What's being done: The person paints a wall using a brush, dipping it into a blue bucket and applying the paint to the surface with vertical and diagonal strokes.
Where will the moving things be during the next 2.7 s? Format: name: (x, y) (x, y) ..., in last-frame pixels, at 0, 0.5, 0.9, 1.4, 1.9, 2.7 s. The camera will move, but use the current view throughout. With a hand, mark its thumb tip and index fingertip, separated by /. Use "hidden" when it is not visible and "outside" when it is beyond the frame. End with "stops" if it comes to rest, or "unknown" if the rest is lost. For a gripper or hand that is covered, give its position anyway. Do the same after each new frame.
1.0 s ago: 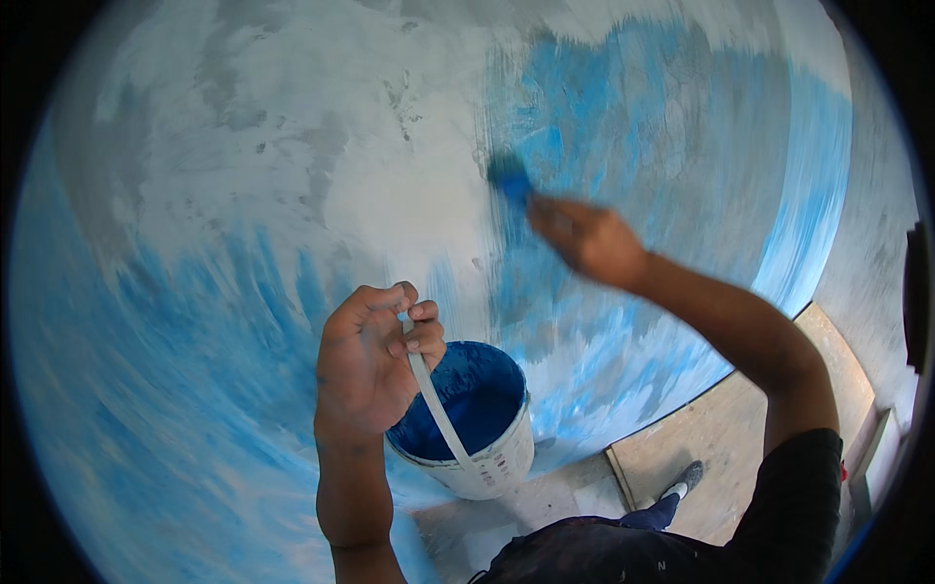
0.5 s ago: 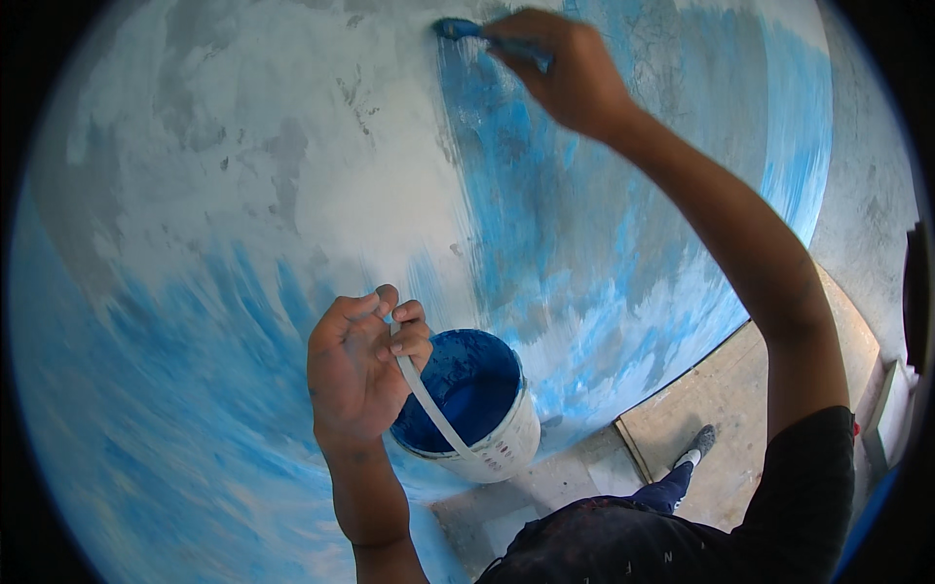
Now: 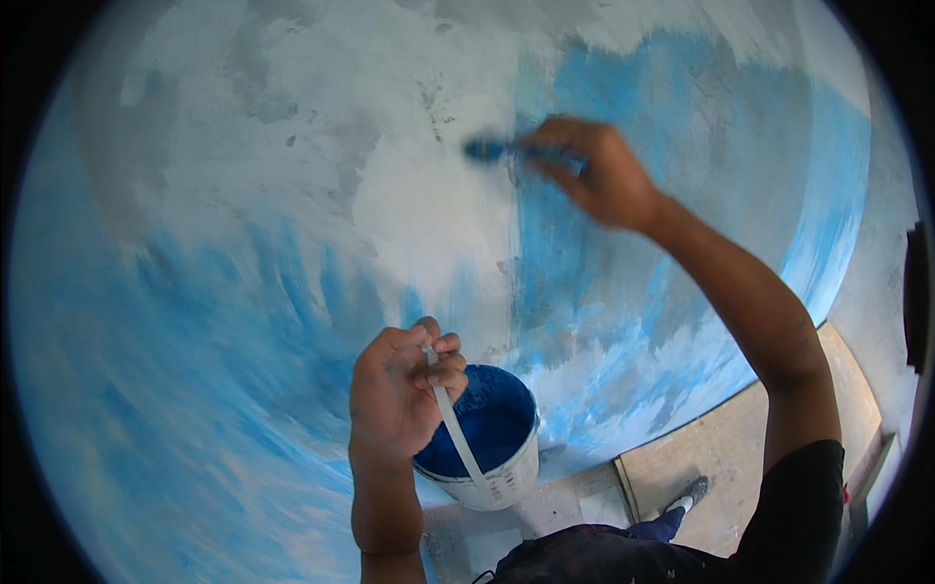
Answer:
white bucket of blue paint: (479, 435) (470, 443) (475, 441) (477, 444) (482, 453) (464, 459)
blue-handled paintbrush: (519, 149) (528, 334) (526, 97) (541, 263) (532, 299) (537, 385)
left hand: (413, 328)/(422, 346) (401, 344)/(417, 359) (424, 369)/(439, 381) (431, 382)/(439, 390) (434, 391)/(443, 399) (439, 403)/(444, 411)
right hand: (542, 171)/(526, 154) (554, 338)/(536, 330) (549, 126)/(532, 111) (560, 274)/(546, 264) (557, 327)/(542, 326) (553, 392)/(542, 390)

